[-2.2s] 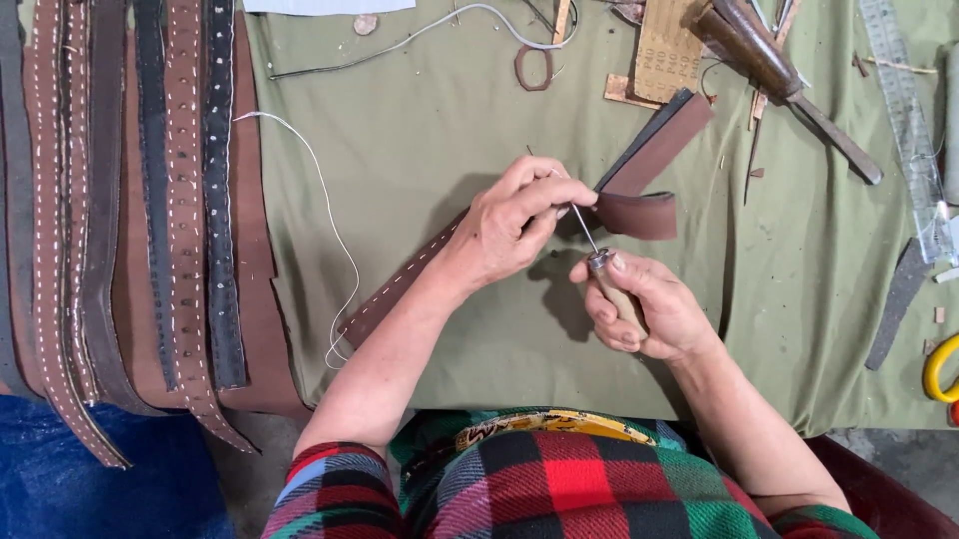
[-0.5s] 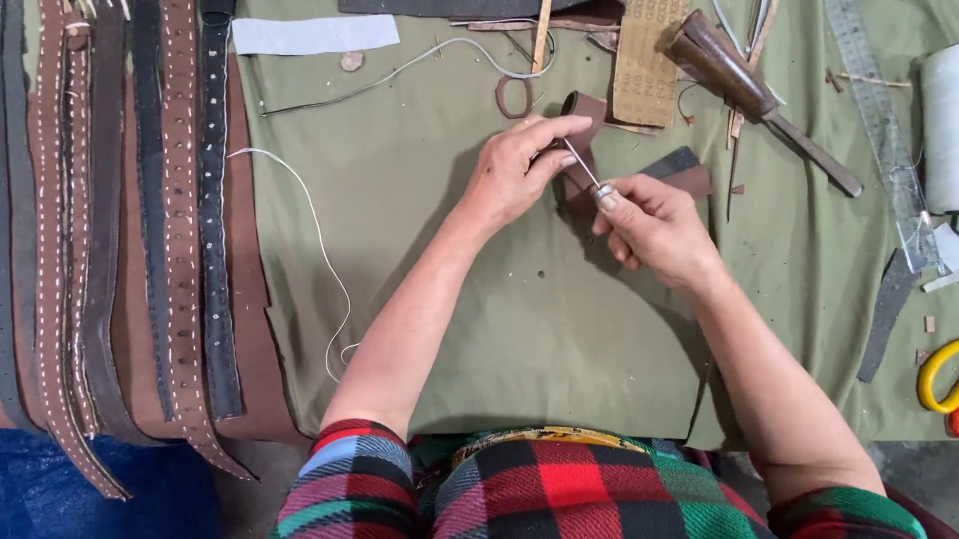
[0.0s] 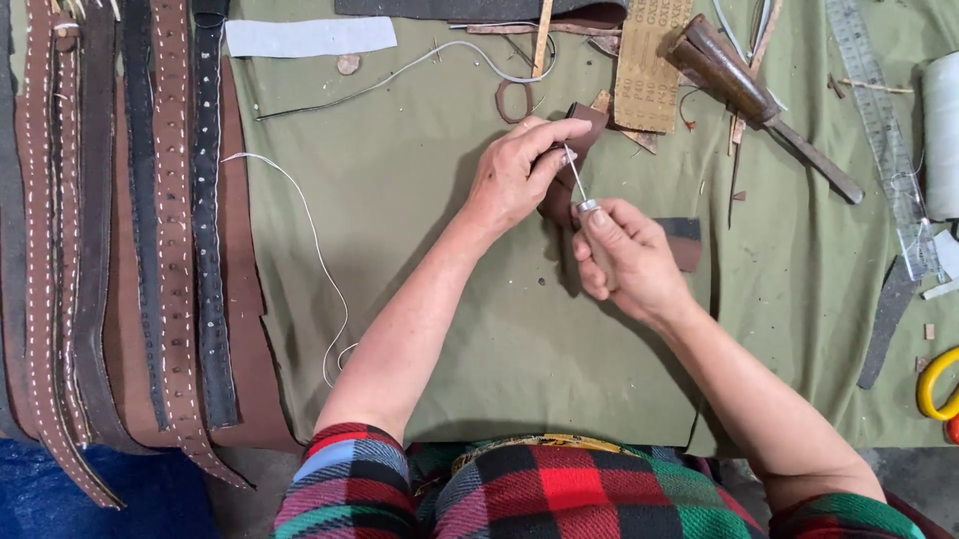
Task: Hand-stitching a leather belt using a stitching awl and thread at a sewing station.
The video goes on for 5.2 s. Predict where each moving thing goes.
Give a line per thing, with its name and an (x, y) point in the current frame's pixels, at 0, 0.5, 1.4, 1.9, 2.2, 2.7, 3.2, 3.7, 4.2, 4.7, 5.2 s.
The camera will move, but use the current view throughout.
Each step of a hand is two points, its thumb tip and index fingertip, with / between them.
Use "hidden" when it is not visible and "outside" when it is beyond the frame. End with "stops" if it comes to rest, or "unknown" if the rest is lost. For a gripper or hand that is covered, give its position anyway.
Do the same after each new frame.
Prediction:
brown leather belt strip: (583, 129) (584, 108) (585, 114) (580, 105) (585, 104) (598, 105) (597, 105) (586, 99) (597, 102) (590, 100) (599, 107)
wooden-handled stitching awl: (590, 216) (598, 206) (596, 211) (634, 208) (641, 139) (637, 129) (625, 141) (618, 144) (647, 145) (623, 151) (687, 112)
white stitching thread: (569, 156) (560, 144) (556, 147) (573, 132) (573, 132) (588, 153) (597, 143) (601, 143) (606, 143) (597, 140) (612, 140)
left hand: (568, 154)/(584, 125) (564, 152)/(578, 120) (547, 139)/(568, 113) (564, 151)/(553, 86) (571, 158)/(558, 87) (575, 160)/(574, 93) (579, 167)/(584, 96) (585, 169)/(591, 110) (582, 164)/(585, 101) (586, 169)/(595, 111) (583, 170)/(588, 111)
right hand: (595, 214)/(578, 209) (588, 221)/(606, 185) (605, 218)/(580, 206) (613, 223)/(631, 189) (610, 152)/(652, 111) (602, 143)/(642, 96) (593, 143)/(632, 105) (612, 143)/(624, 114) (629, 155)/(637, 116) (616, 151)/(614, 130) (640, 134)/(663, 108)

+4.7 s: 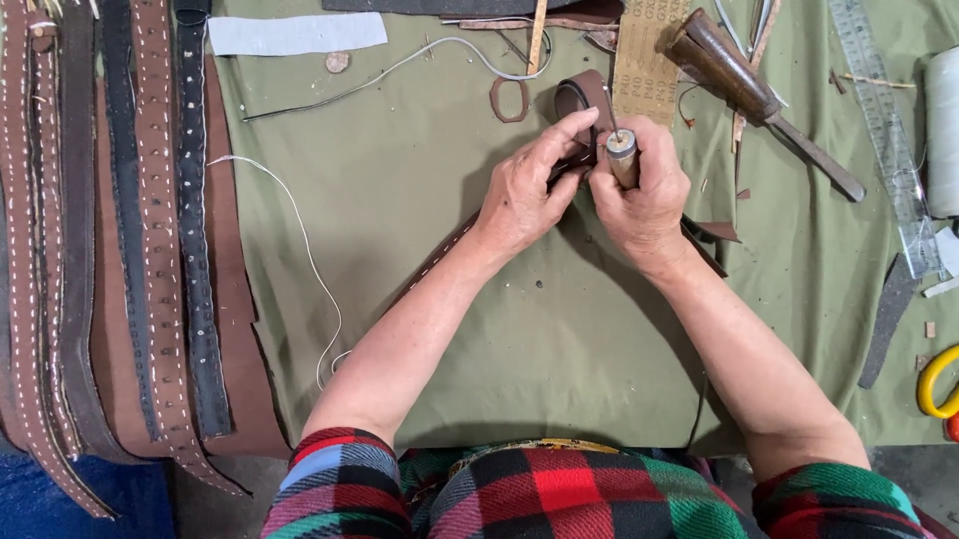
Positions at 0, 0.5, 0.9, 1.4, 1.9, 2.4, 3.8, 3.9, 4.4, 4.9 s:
wooden-handled stitching awl: (622, 151) (688, 111) (638, 147) (668, 124) (701, 122) (645, 149) (625, 173) (619, 176) (618, 169) (625, 178)
white stitching thread: (595, 141) (611, 140) (599, 145) (611, 147) (607, 152) (603, 153) (582, 154) (580, 154) (577, 170) (575, 147)
left hand: (584, 170)/(593, 111) (581, 171)/(585, 110) (581, 171)/(587, 109) (591, 174)/(600, 113) (577, 169)/(584, 112) (586, 171)/(590, 112) (573, 163)/(581, 122) (569, 164)/(582, 120) (570, 145)/(572, 112) (559, 132)/(555, 106)
right hand: (615, 151)/(613, 130) (640, 134)/(664, 107) (610, 152)/(619, 130) (626, 139)/(646, 116) (673, 143)/(676, 113) (620, 144)/(627, 142) (597, 160)/(604, 167) (589, 167)/(598, 170) (584, 177)/(595, 163) (615, 173)/(608, 155)

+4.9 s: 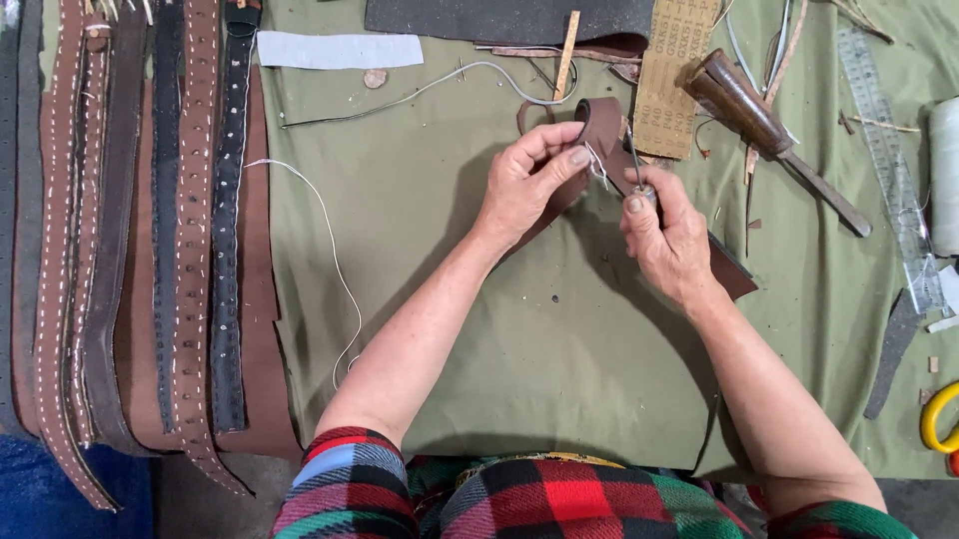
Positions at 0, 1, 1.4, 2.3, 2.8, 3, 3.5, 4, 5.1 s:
brown leather belt strip: (599, 132) (590, 138) (598, 143) (643, 175) (687, 205) (693, 215) (692, 220) (685, 227) (702, 197)
wooden-handled stitching awl: (644, 199) (635, 205) (628, 209) (641, 227) hidden hidden hidden hidden hidden
white stitching thread: (598, 168) (576, 172) (585, 183) (614, 221) (664, 266) (662, 263) (662, 266) (651, 270) (659, 264)
left hand: (585, 153)/(582, 129) (561, 139)/(562, 131) (572, 147)/(574, 139) (615, 181)/(623, 172) (676, 231)/(685, 216) (682, 231)/(690, 230) (674, 235)/(682, 243) (665, 226)/(671, 247) (679, 224)/(676, 250)
right hand: (635, 194)/(629, 177) (618, 209)/(631, 193) (611, 213)/(624, 192) (654, 205)/(621, 178) (712, 178)/(643, 207) (709, 179)/(640, 189) (697, 180)/(651, 186) (692, 188)/(651, 196) (680, 190)/(636, 199)

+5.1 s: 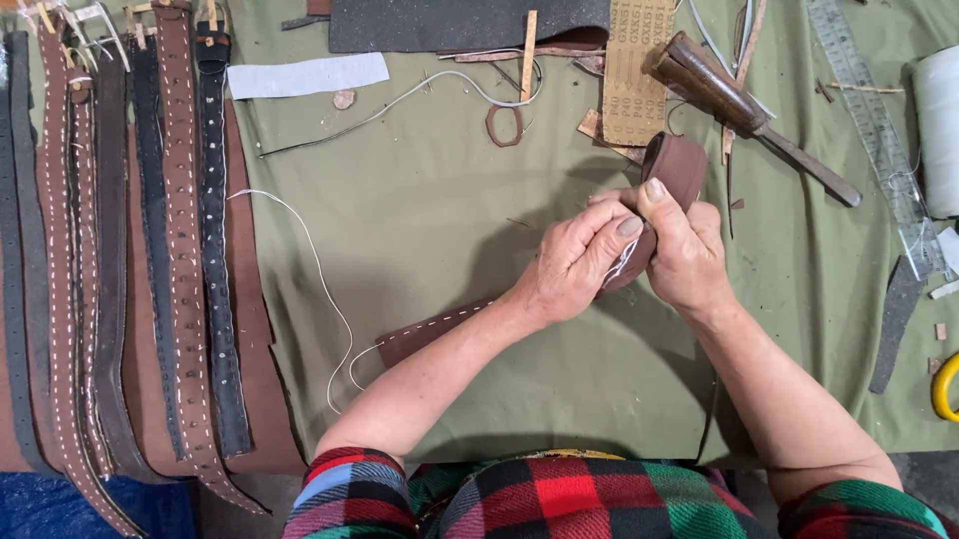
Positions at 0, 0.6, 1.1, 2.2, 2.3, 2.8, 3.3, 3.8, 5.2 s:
brown leather belt strip: (659, 187) (666, 182) (657, 191) (649, 187) (649, 188) (660, 187) (668, 181) (612, 179) (581, 160)
white stitching thread: (623, 259) (619, 266) (628, 270) (622, 272) (624, 278) (627, 281) (617, 264) (581, 232) (553, 199)
left hand: (636, 218)/(638, 243) (619, 232)/(620, 242) (632, 246)/(628, 246) (625, 243)/(619, 249) (628, 247)/(622, 253) (630, 255)/(621, 258) (616, 234)/(612, 240) (581, 200)/(579, 206) (552, 167)/(552, 171)
right hand: (638, 182)/(598, 195) (643, 194)/(599, 200) (672, 188)/(589, 185) (661, 182)/(597, 180) (653, 187)/(591, 188) (626, 198)/(591, 195) (631, 180)/(598, 179) (610, 226)/(591, 241) (593, 223)/(572, 230)

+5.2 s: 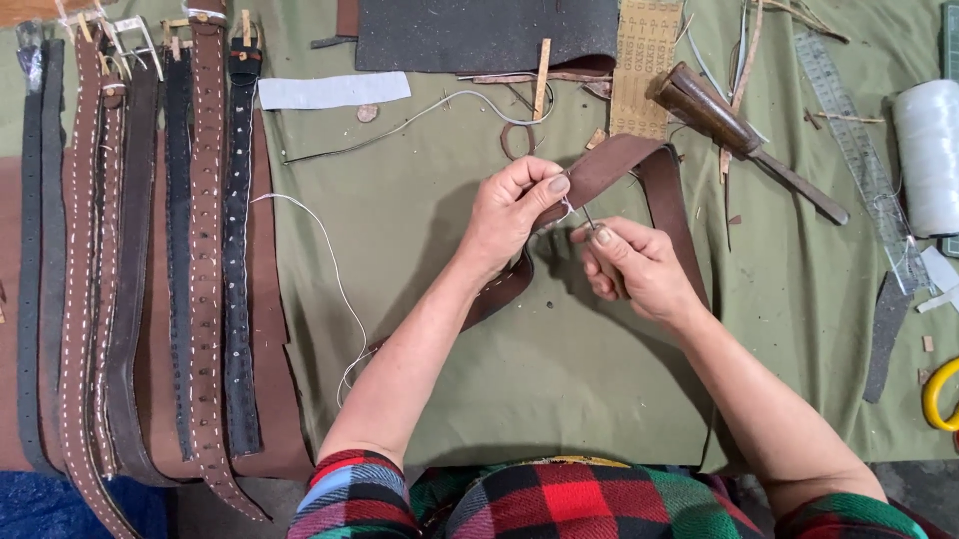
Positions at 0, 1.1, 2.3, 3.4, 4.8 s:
wooden-handled stitching awl: (601, 240) (609, 232) (605, 219) stops
white stitching thread: (566, 208) (572, 217) (576, 211) (576, 207) (559, 181)
right hand: (603, 232)/(583, 238) (594, 238)/(597, 216) (587, 221)/(589, 212) (592, 214)/(590, 215) (595, 218)/(593, 218)

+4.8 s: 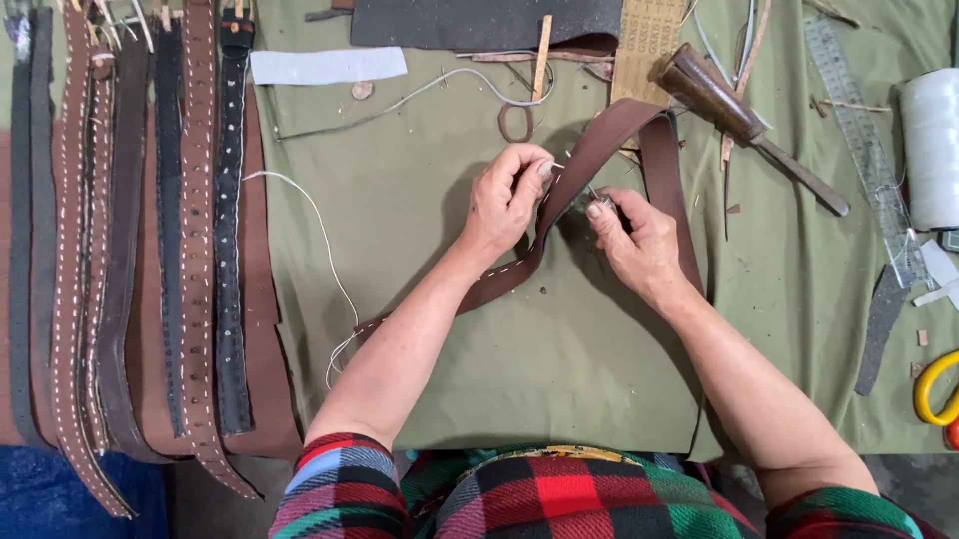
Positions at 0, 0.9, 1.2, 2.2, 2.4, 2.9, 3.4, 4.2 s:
wooden-handled stitching awl: (607, 208) (595, 217) (592, 219) (601, 212) (599, 212) (594, 219) (600, 212) (585, 222)
white stitching thread: (556, 165) (546, 174) (545, 177) (555, 169) (556, 174) (542, 178) (553, 170) hidden
right hand: (592, 204)/(590, 204) (587, 216)/(585, 214) (585, 219)/(583, 215) (592, 207)/(589, 209) (588, 209)/(589, 206) (580, 223)/(585, 209) (586, 212)/(588, 207) (570, 235)/(574, 219)

